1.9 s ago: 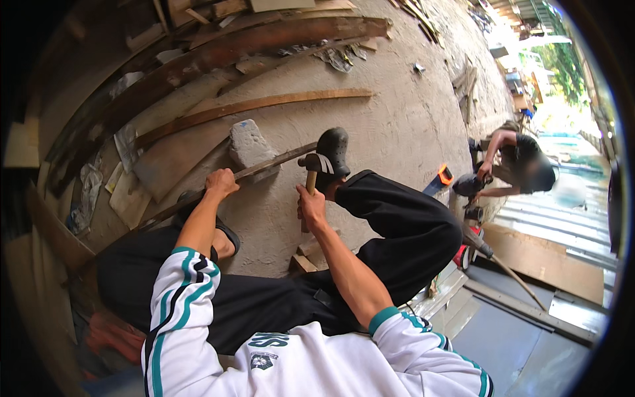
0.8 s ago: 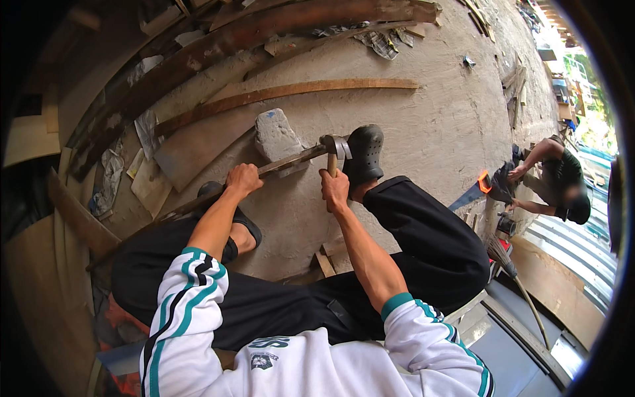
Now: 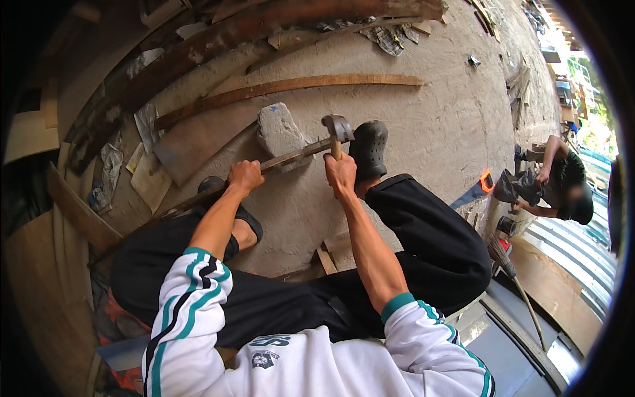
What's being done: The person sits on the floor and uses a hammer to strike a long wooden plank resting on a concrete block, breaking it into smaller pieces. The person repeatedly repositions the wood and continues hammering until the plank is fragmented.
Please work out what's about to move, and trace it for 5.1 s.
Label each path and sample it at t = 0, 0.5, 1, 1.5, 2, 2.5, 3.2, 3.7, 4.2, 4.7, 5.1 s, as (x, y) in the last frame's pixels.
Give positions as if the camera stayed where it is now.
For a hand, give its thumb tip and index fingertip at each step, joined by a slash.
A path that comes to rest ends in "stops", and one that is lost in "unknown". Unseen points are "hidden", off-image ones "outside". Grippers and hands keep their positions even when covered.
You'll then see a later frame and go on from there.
claw hammer with wooden handle: (336, 147) (342, 143) (341, 147) (336, 133) (335, 121) (333, 133) (350, 160) (349, 175) (353, 172) (351, 157) (341, 153)
long paint-stained wooden plank: (238, 177) (239, 177) (242, 174) (243, 174) (241, 177) (243, 175) (244, 175) (249, 175) (242, 164) (248, 163) (248, 165)
left hand: (262, 176)/(255, 170) (263, 175)/(255, 169) (264, 172)/(255, 166) (263, 173)/(255, 168) (262, 171)/(256, 167) (264, 168)/(257, 166) (261, 166)/(257, 164) (263, 174)/(263, 163) (259, 160)/(257, 151) (272, 164)/(262, 149) (272, 162)/(261, 154)
right hand: (329, 156)/(332, 162) (331, 151)/(335, 157) (335, 154)/(336, 156) (336, 147)/(338, 150) (332, 138)/(332, 139) (329, 150)/(333, 154) (339, 172)/(343, 177) (337, 186)/(341, 192) (339, 179)/(341, 187) (338, 161)/(343, 173) (332, 158)/(338, 165)

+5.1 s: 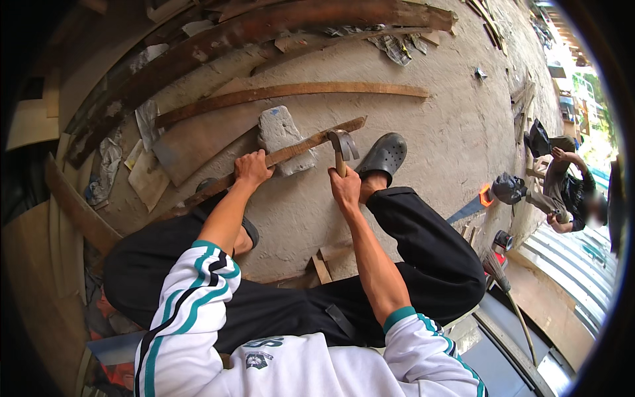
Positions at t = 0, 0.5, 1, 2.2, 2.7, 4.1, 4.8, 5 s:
claw hammer with wooden handle: (341, 162) (341, 158) (343, 170) (359, 159) (350, 161) (338, 157) (307, 168) (270, 173)
left hand: (271, 167)/(260, 158) (267, 166)/(261, 158) (267, 166)/(260, 159) (267, 167)/(260, 160) (268, 163)/(260, 156) (251, 181)/(244, 172) (249, 178)/(245, 171) (259, 180)/(249, 173)
right hand: (332, 166)/(337, 174) (334, 167)/(337, 175) (332, 173)/(335, 175) (340, 162)/(342, 171) (340, 171)/(340, 179) (335, 157)/(336, 169) (292, 182)/(304, 178) (259, 177)/(267, 182)

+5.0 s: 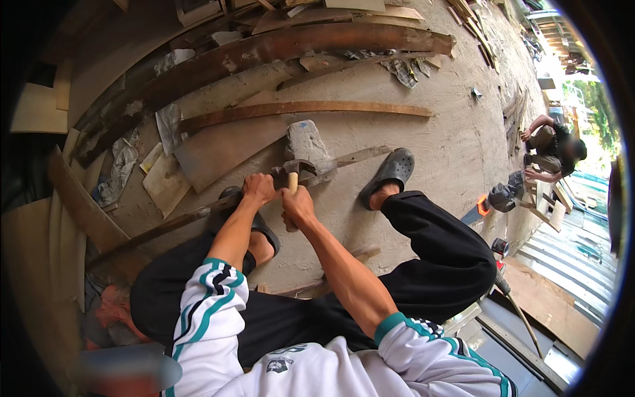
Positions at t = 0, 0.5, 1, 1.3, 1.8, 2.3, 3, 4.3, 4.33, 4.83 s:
claw hammer with wooden handle: (293, 184) (335, 202) (362, 232) (361, 236) (377, 241) (362, 232) (324, 216) (332, 214) stops
long paint-stained wooden plank: (253, 190) (253, 183) (265, 161) (265, 161) (265, 161) (265, 161) (230, 187) (327, 169) (332, 167) (398, 174)
left hand: (278, 192)/(267, 185) (300, 165)/(290, 165) (359, 194)/(344, 201) (371, 189)/(358, 199) (444, 208)/(434, 196) (248, 188)/(246, 194) (201, 196)/(206, 196) (335, 186)/(336, 183) (326, 184)/(332, 180) (265, 145)/(280, 142)
right hand: (283, 188)/(289, 192) (336, 218)/(344, 211) (361, 245)/(367, 237) (357, 243)/(360, 240) (371, 252)/(370, 252) (358, 241)/(357, 243) (328, 228)/(331, 221) (411, 177)/(389, 173) (417, 178)/(396, 174) (487, 205)/(470, 197)

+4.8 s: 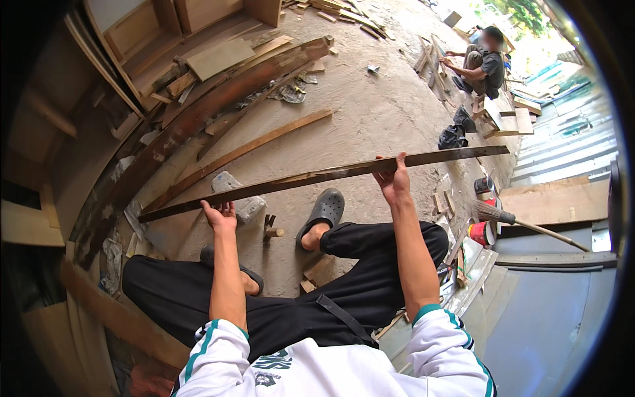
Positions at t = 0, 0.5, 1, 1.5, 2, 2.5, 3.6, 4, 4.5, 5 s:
long paint-stained wooden plank: (319, 176) (280, 175) (245, 179) (247, 177) (233, 169) (259, 195) (237, 204) (239, 202) (243, 189) (260, 188)
light brown wooden slat: (243, 149) (243, 149) (243, 149) (243, 149) (243, 149) (243, 149) (235, 164) (240, 173) (264, 144) (282, 136)
left hand: (199, 201)/(213, 195) (228, 178)/(232, 178) (237, 178)/(236, 180) (230, 166)/(237, 173) (222, 162)/(229, 171) (194, 205)/(207, 210) (206, 212)/(217, 219) (201, 218)/(212, 225) (211, 205)/(191, 209) (259, 190)/(224, 178)
right hand: (405, 151)/(386, 155) (409, 155)/(410, 175) (314, 180)/(309, 152) (306, 168)/(298, 164) (306, 170)/(298, 156) (327, 179)/(325, 175) (267, 161)/(261, 148) (257, 162)/(253, 156) (277, 142)/(275, 137) (309, 126)/(311, 125)

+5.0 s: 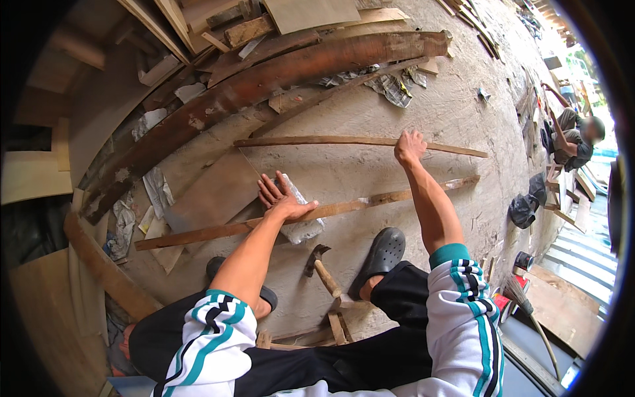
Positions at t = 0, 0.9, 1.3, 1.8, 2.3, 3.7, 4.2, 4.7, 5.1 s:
claw hammer with wooden handle: (323, 272) (323, 272) (323, 272) (323, 272) (323, 272) (323, 272) (323, 272) (323, 272) (336, 275)
shorter dark wooden slat: (337, 89) (348, 105) (352, 118) (339, 200) (304, 243) (312, 218) (316, 243) (317, 249) (336, 248)
left hand: (317, 205)/(275, 173) (315, 211)/(274, 177) (314, 207)/(273, 172) (198, 238)/(225, 206) (211, 250)/(213, 240) (265, 229)/(257, 210) (262, 248)/(258, 232) (269, 252)/(268, 241) (297, 254)/(295, 244)
right hand: (400, 139)/(401, 138) (336, 109)/(330, 102) (337, 126)/(324, 113) (328, 199)/(307, 190) (303, 234)/(286, 222) (334, 208)/(330, 199) (349, 236)/(353, 237) (326, 266)/(330, 266) (343, 274)/(346, 278)

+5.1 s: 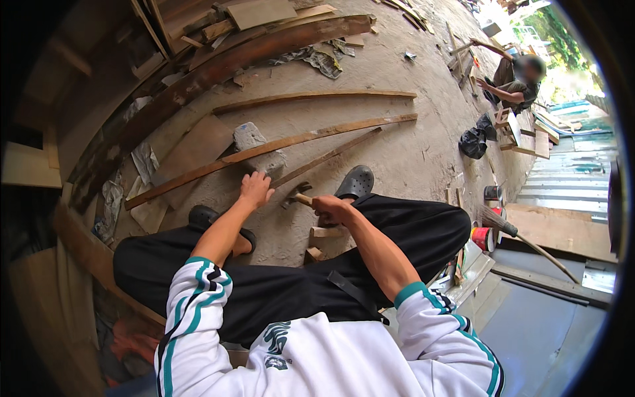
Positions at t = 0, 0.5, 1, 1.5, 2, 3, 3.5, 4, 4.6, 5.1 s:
claw hammer with wooden handle: (306, 200) (326, 198) (319, 200) (317, 199) (320, 197) (317, 200) (317, 206) (313, 204) (327, 162) (314, 151)
long paint-stained wooden plank: (278, 144) (289, 143) (283, 95) (280, 109) stops
shorter dark wooden slat: (288, 178) (288, 178) (288, 178) (298, 163) (289, 161) (256, 159) (264, 159) (260, 159) (256, 161) (250, 162)
left hand: (269, 190)/(265, 181) (248, 161)/(236, 155) (247, 104)/(237, 99) (259, 187)/(246, 182) (253, 188)/(237, 185) (244, 176)/(232, 162) (245, 179)/(235, 171) (237, 179)/(229, 172) stops
right hand: (313, 204)/(316, 207) (339, 213)/(338, 215) (326, 211)/(326, 207) (326, 212)/(327, 208) (327, 207)/(326, 205) (316, 209)/(317, 209) (307, 210)/(310, 214) (311, 214)/(312, 218) (315, 173)/(322, 172) (306, 158)/(311, 164)

